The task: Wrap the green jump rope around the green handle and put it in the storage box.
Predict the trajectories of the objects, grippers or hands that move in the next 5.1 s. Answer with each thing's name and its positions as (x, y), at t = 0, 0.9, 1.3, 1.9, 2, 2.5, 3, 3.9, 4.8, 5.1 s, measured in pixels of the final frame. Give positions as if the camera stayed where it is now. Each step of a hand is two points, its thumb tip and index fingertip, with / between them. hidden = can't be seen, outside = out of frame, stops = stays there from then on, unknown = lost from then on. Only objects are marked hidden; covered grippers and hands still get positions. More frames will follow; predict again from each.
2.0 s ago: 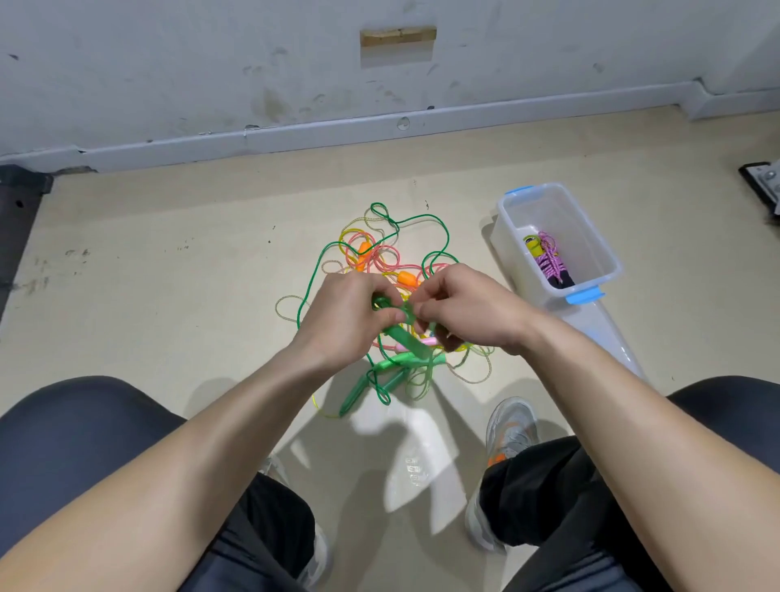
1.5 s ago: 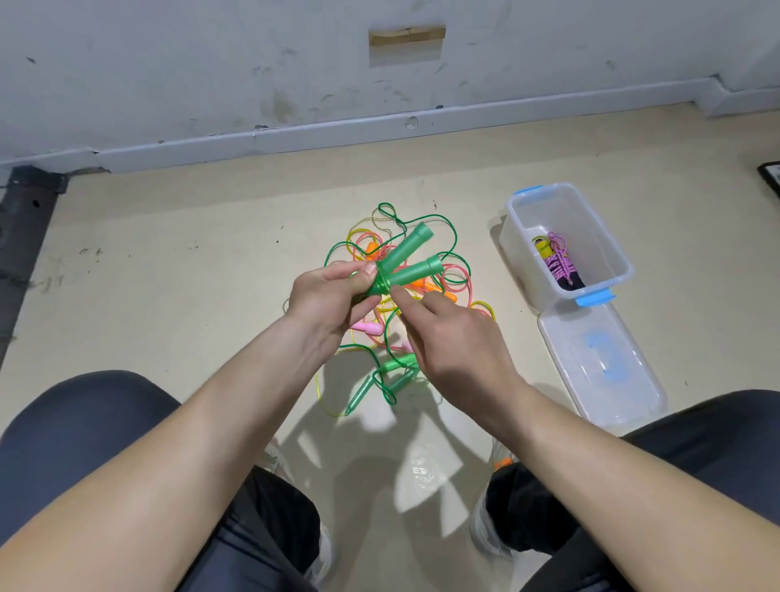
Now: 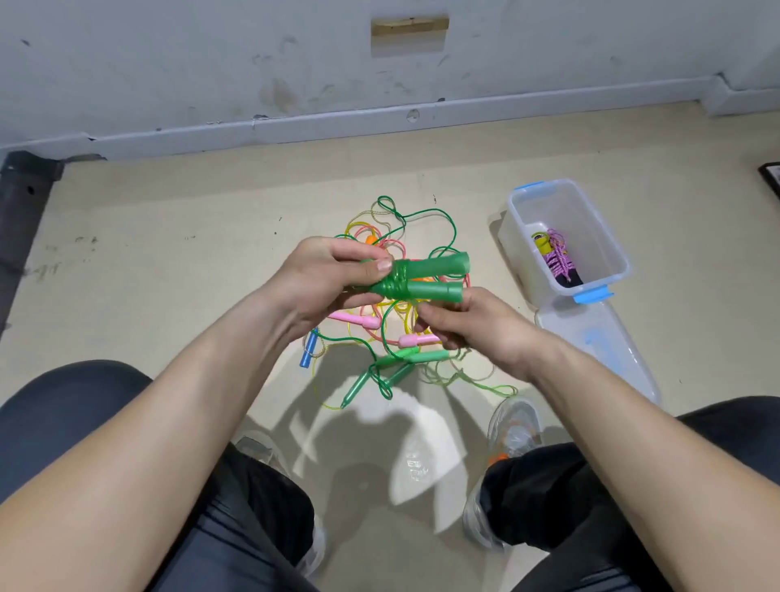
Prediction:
green jump rope with translucent green handles: (406, 280) (409, 270) (416, 290) (412, 323) (410, 305) (403, 253) (411, 334) (413, 269) (408, 260) (411, 268)
left hand: (392, 269)/(392, 265) (390, 259)/(391, 257) (394, 278)/(398, 270) (403, 305)/(405, 303) (397, 287)/(398, 288) (377, 247)/(376, 245) (398, 312)/(400, 305) (384, 259)/(388, 254) (382, 251)/(381, 250) (380, 260)/(384, 254)
right hand: (413, 313)/(414, 326) (415, 293)/(408, 319) (439, 329)/(429, 319) (437, 310)/(448, 326) (437, 295)/(435, 313) (417, 280)/(421, 328) (439, 319)/(449, 320) (428, 301)/(439, 318) (420, 280)/(426, 320) (429, 301)/(438, 309)

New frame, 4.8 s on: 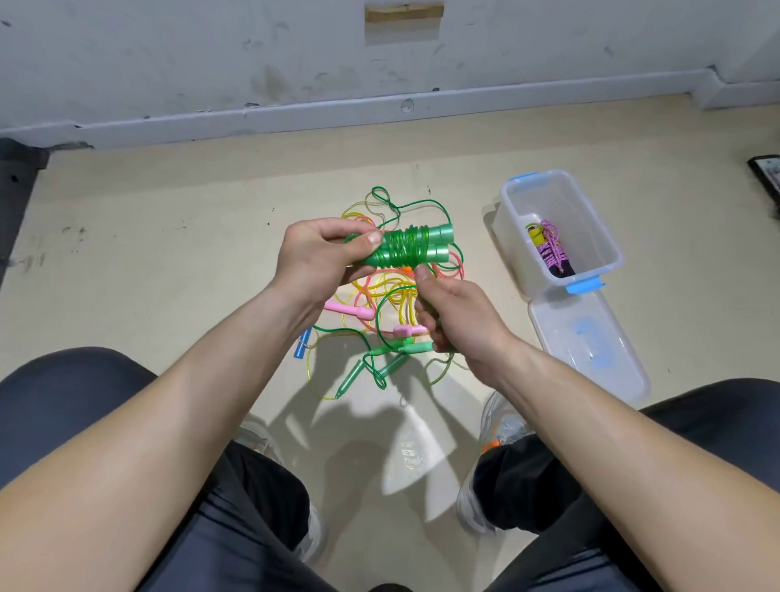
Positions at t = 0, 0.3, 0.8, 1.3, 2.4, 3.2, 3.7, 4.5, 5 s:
green jump rope with translucent green handles: (403, 247) (406, 255) (411, 284) (410, 269) (406, 281) (402, 285) (407, 287) (406, 292) (409, 306)
left hand: (378, 238)/(376, 236) (376, 246)/(379, 241) (388, 264)/(388, 262) (387, 249)/(391, 251) (426, 289)/(398, 276) (418, 301)/(401, 283) (418, 293)/(409, 285) (416, 308)/(417, 298) (422, 321)/(410, 314)
right hand: (415, 266)/(421, 307) (424, 288)/(433, 295) (460, 301)/(460, 307) (438, 263)/(450, 283) (435, 272)/(439, 298) (438, 334)/(450, 312) (439, 270)/(445, 299) (420, 296)/(427, 293) (432, 311)/(424, 309)

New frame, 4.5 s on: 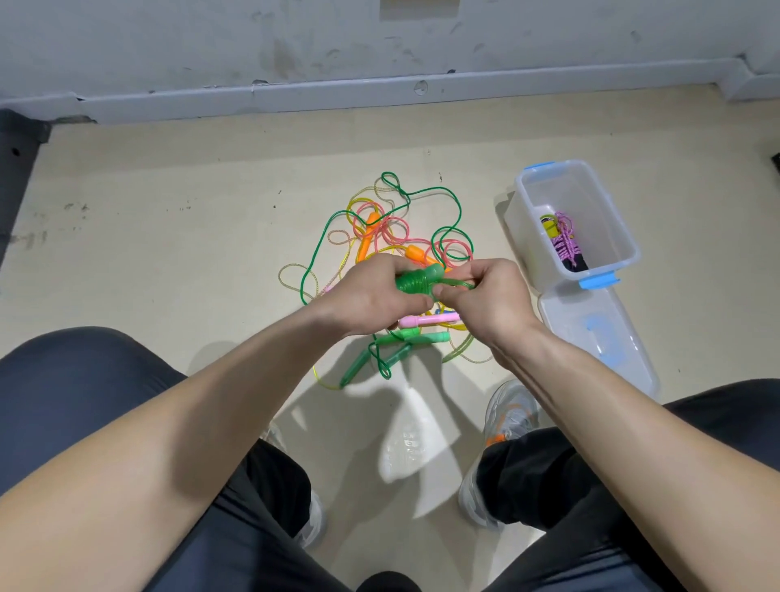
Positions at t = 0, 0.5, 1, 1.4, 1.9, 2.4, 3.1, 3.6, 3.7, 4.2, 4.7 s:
green jump rope with translucent green handles: (419, 281) (422, 296) (412, 291) (411, 277) (400, 288) (444, 320) (430, 303) (436, 304) (437, 303) (422, 275) (436, 300)
left hand: (429, 298)/(432, 288) (435, 312)/(422, 304) (425, 307)/(400, 280) (397, 272)/(396, 251) (407, 289)/(394, 261) (444, 305)/(424, 274) (418, 258)/(410, 256) (409, 256)/(413, 256) (411, 257)/(412, 254) (400, 261)/(417, 259) (405, 260)/(405, 261)
right hand: (434, 286)/(440, 283) (446, 302)/(438, 299) (445, 287)/(426, 284) (454, 281)/(436, 270) (401, 319)/(412, 332) (472, 171)/(452, 233) (435, 237)/(415, 238) (437, 253)/(446, 279) (438, 252)/(449, 279) (440, 284)/(445, 285) (425, 259)/(416, 246)

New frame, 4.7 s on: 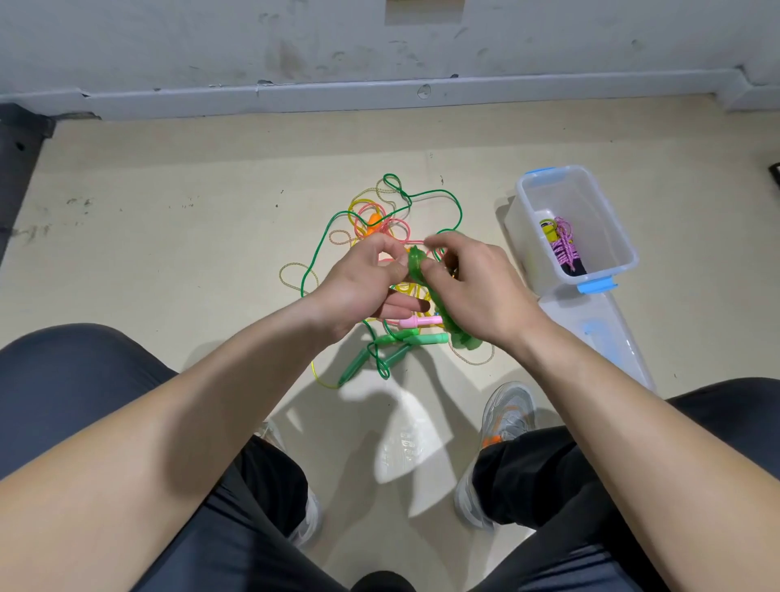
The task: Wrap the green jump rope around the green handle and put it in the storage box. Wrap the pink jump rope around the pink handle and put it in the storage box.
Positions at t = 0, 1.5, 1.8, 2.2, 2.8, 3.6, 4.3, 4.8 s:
green jump rope with translucent green handles: (436, 299) (439, 280) (429, 293) (418, 285) (576, 187) (565, 246) (551, 234) (551, 234)
left hand: (407, 260)/(407, 261) (382, 215)/(387, 220) (367, 192)/(370, 198) (361, 182)/(371, 177) (524, 98)/(526, 78) (558, 193)/(569, 199) (547, 193)/(550, 183) (429, 218)/(427, 212)
right hand: (427, 259)/(418, 246) (419, 284)/(433, 285) (397, 299)/(409, 277) (426, 296)/(415, 269) (581, 199)/(584, 178) (567, 248)/(572, 243) (569, 213)/(572, 219) (479, 211)/(479, 215)

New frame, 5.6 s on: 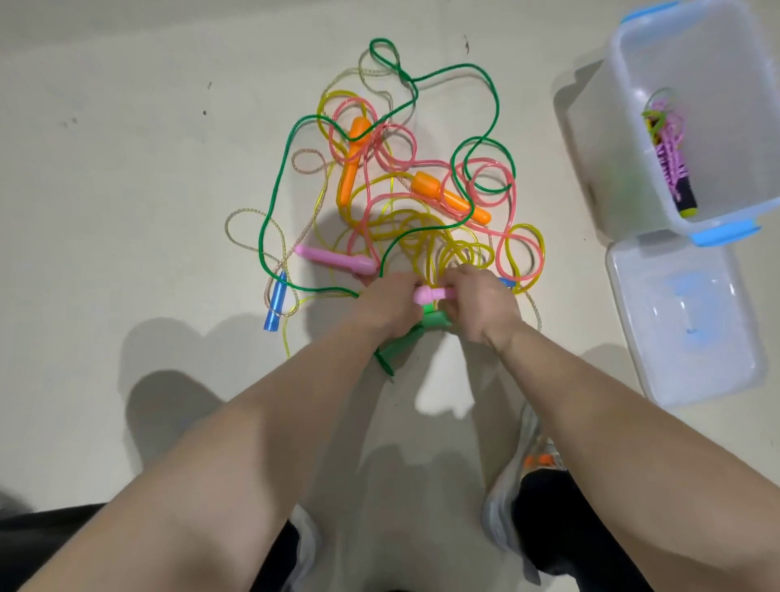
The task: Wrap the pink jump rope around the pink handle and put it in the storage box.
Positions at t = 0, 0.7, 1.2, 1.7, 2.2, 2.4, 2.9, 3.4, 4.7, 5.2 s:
pink jump rope with pink handles: (429, 294) (467, 210) (565, 82) (640, 137) outside (576, 186) (579, 124) outside (634, 242) (492, 253)
left hand: (415, 302)/(419, 293) (395, 252)/(392, 252) unknown
right hand: (451, 301)/(441, 287) (519, 239)/(508, 263) (485, 240)/(437, 191) (617, 85)/(598, 158) outside (536, 165)/(495, 197) (524, 182)/(497, 208) outside (574, 250)/(504, 270) (412, 413)/(320, 432)

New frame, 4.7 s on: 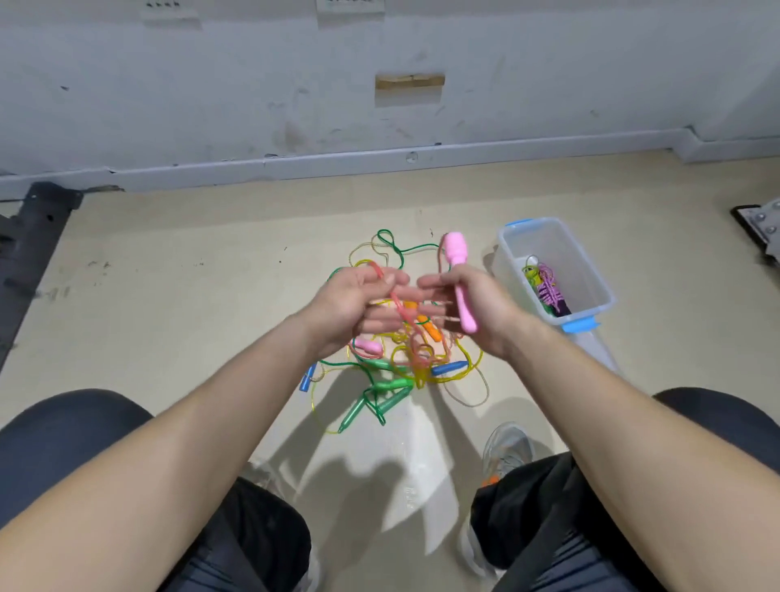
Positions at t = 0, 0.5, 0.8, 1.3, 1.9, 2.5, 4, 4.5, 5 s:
pink jump rope with pink handles: (455, 283) (415, 283) (437, 229) (432, 284) (398, 289) (432, 307) (373, 335) (352, 367) (349, 379)
left hand: (392, 276)/(404, 282) (343, 220)/(369, 243) (424, 332)/(428, 361) (367, 245)/(381, 243) (326, 251)/(362, 276) (387, 283)/(403, 288) (357, 296)/(376, 300) (389, 335)/(392, 325) (383, 384)/(397, 377)
right hand: (436, 282)/(418, 287) (393, 292)/(377, 296) (418, 197)/(406, 198) (415, 282)/(406, 297) (366, 275)/(356, 275) (438, 260)/(431, 267) (369, 333)/(377, 369) (353, 389)/(406, 408) (390, 334)/(428, 359)

